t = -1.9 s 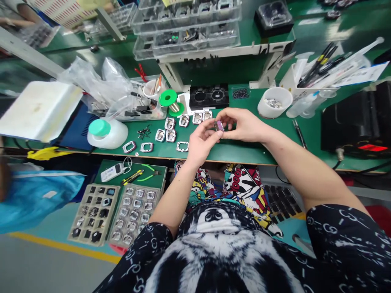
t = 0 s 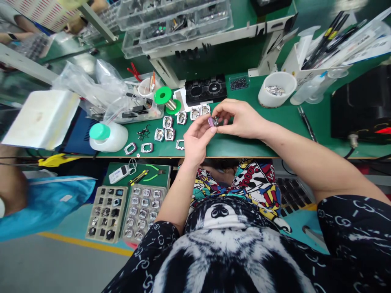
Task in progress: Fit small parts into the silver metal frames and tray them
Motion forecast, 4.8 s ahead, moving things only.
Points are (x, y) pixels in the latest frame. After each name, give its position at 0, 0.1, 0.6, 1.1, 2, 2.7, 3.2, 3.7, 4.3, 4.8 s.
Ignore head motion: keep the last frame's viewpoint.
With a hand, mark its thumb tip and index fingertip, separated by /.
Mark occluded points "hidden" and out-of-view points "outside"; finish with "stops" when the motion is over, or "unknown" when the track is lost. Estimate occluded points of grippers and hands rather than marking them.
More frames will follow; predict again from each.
purple and silver watch frame: (212, 122) (212, 122) (209, 121) (210, 124) (206, 124) (203, 124) (203, 125) (203, 124) (205, 130) (216, 142)
small metal circuit module: (216, 121) (216, 121) (215, 121) (215, 123) (216, 122) (216, 122) (218, 117) (225, 104) (222, 116) (231, 113)
left hand: (217, 129)/(210, 116) (216, 129)/(211, 116) (213, 129)/(207, 115) (218, 133)/(209, 117) (214, 131)/(203, 117) (213, 132)/(199, 123) (213, 132)/(199, 123) (212, 131)/(199, 121) (200, 136)/(201, 119) (222, 146)/(221, 131)
right hand: (213, 130)/(213, 120) (214, 131)/(213, 121) (214, 131)/(215, 118) (215, 132)/(212, 122) (213, 128)/(214, 121) (215, 127)/(212, 120) (216, 122)/(215, 114) (217, 112)/(223, 97) (218, 125)/(220, 113) (229, 120)/(222, 109)

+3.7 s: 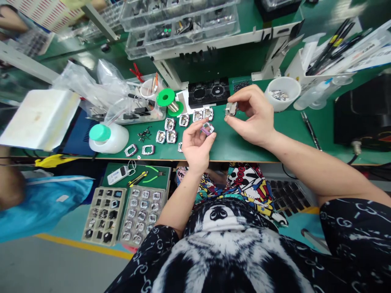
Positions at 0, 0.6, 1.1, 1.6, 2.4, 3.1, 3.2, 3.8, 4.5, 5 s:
purple and silver watch frame: (208, 129) (209, 135) (220, 146) (204, 144) stops
purple and silver watch frame: (208, 114) (208, 114) (208, 114) (208, 114) (208, 114) (208, 116) (210, 123) (209, 123) (208, 126) (206, 127)
small metal circuit module: (231, 109) (226, 120) (234, 117) (234, 120) hidden hidden hidden hidden hidden hidden
left hand: (216, 135)/(203, 125) (205, 141)/(205, 122) (226, 151)/(225, 135) (200, 152)/(196, 138) (195, 152)/(192, 143) (199, 141)/(194, 133) (204, 133)/(199, 127) (216, 126)/(215, 116) (215, 133)/(210, 117) (214, 137)/(207, 119)
right hand: (222, 117)/(229, 102) (222, 128)/(224, 117) (232, 124)/(225, 113) (229, 127)/(218, 117) (203, 144)/(203, 138) (202, 127)/(205, 110) (204, 133)/(208, 114) (214, 134)/(210, 117) (208, 132)/(206, 123) (209, 133)/(210, 121)

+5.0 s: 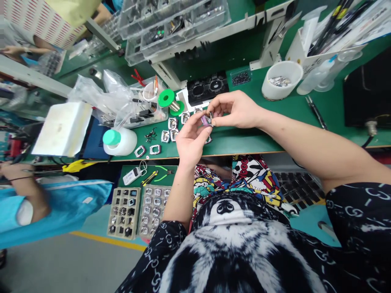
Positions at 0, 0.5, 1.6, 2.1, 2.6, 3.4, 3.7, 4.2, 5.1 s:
purple and silver watch frame: (206, 121) (205, 124) (202, 126) (200, 123) (201, 124) (200, 125) (200, 126) (197, 127) (192, 129)
small metal circuit module: (209, 119) (209, 122) (207, 125) (207, 121) (207, 120) (209, 118) (209, 116) (211, 111) (213, 104)
left hand: (214, 130)/(205, 113) (212, 134)/(201, 118) (207, 135)/(196, 120) (205, 132)/(195, 116) (206, 132)/(196, 116) (207, 135)/(197, 119) (207, 135)/(197, 119) (204, 133)/(195, 119) (199, 134)/(190, 121)
right hand: (209, 127)/(209, 115) (209, 132)/(208, 121) (204, 134)/(207, 122) (204, 129)/(205, 118) (204, 130)/(205, 117) (205, 127)/(209, 116) (204, 126)/(209, 114) (205, 124)/(210, 107) (205, 118)/(213, 101)

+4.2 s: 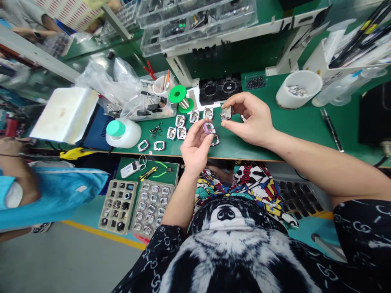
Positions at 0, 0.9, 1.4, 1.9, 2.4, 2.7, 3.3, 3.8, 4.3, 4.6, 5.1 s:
purple and silver watch frame: (209, 129) (203, 129) (197, 130) (194, 131) (195, 131) (197, 133) (203, 138) (205, 142) (236, 146) (232, 144) (232, 144)
small metal circuit module: (226, 113) (230, 106) (231, 104) (232, 103) (235, 99) (237, 96) (243, 89) (229, 109) (230, 116) stops
left hand: (215, 136)/(208, 120) (210, 135)/(202, 121) (204, 136)/(196, 122) (198, 137)/(194, 122) (201, 138)/(194, 124) (203, 140)/(196, 125) (204, 145)/(199, 129) (206, 147)/(203, 131) (237, 150)/(244, 141) (227, 142)/(227, 131) (219, 111)/(211, 107)
right hand: (218, 126)/(225, 109) (219, 120)/(230, 103) (220, 119)/(232, 100) (221, 118)/(233, 99) (225, 111)/(237, 93) (227, 107)/(240, 91) (232, 97)/(244, 84) (222, 117)/(228, 107) (229, 121)/(228, 115) (229, 117)/(225, 108) (233, 108)/(230, 103)

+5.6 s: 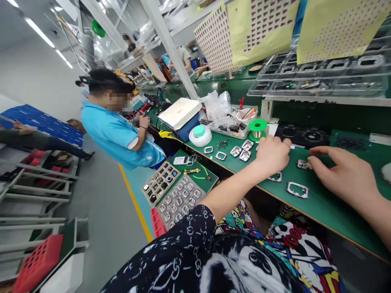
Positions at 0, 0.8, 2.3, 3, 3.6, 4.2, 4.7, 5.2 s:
purple and silver watch frame: hidden (295, 163) (293, 169) (292, 167) (291, 165) (291, 166) (287, 164) (284, 165)
small metal circuit module: hidden hidden (297, 170) (298, 168) (300, 168) (299, 168) (302, 167) (307, 163)
left hand: (285, 150)/(284, 146) (303, 172)/(304, 157) (292, 181)/(293, 163) (294, 178)/(289, 159) (294, 175)/(288, 157) (292, 176)/(290, 157) (291, 174)/(288, 156) (288, 174)/(284, 157)
right hand: (309, 159)/(309, 153) (299, 166)/(297, 159) (291, 176)/(294, 167) (292, 173)/(293, 164) (293, 171)/(298, 165) (293, 172)/(297, 164) (295, 171)/(301, 164) (298, 169)/(305, 159)

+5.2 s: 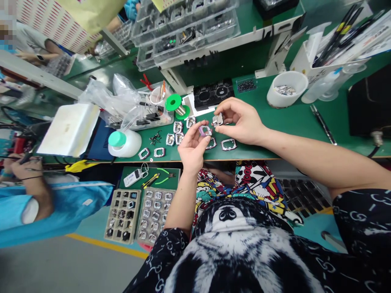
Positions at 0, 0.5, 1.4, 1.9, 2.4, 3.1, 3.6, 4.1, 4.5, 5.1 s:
purple and silver watch frame: (205, 131) (202, 133) (191, 136) (187, 139) (186, 142) (188, 145) (187, 145) (187, 147) (183, 147) (174, 153)
small metal circuit module: (218, 120) (223, 110) (225, 105) (227, 102) (227, 100) (230, 97) (232, 95) (233, 93) (240, 83) (218, 121)
left hand: (212, 137)/(202, 123) (209, 139)/(199, 125) (198, 142)/(189, 128) (194, 144)/(187, 131) (190, 146)/(184, 134) (187, 148)/(186, 137) (183, 146)/(185, 137) (181, 145)/(188, 140) (178, 146)/(187, 141) (180, 157)/(175, 143)
right hand: (213, 130)/(216, 117) (215, 120)/(221, 106) (217, 116)/(225, 100) (220, 113)/(227, 97) (218, 112)/(228, 95) (220, 108)/(231, 92) (221, 105)/(233, 89) (220, 101)/(234, 88) (225, 93)/(241, 81) (215, 129)/(214, 120)

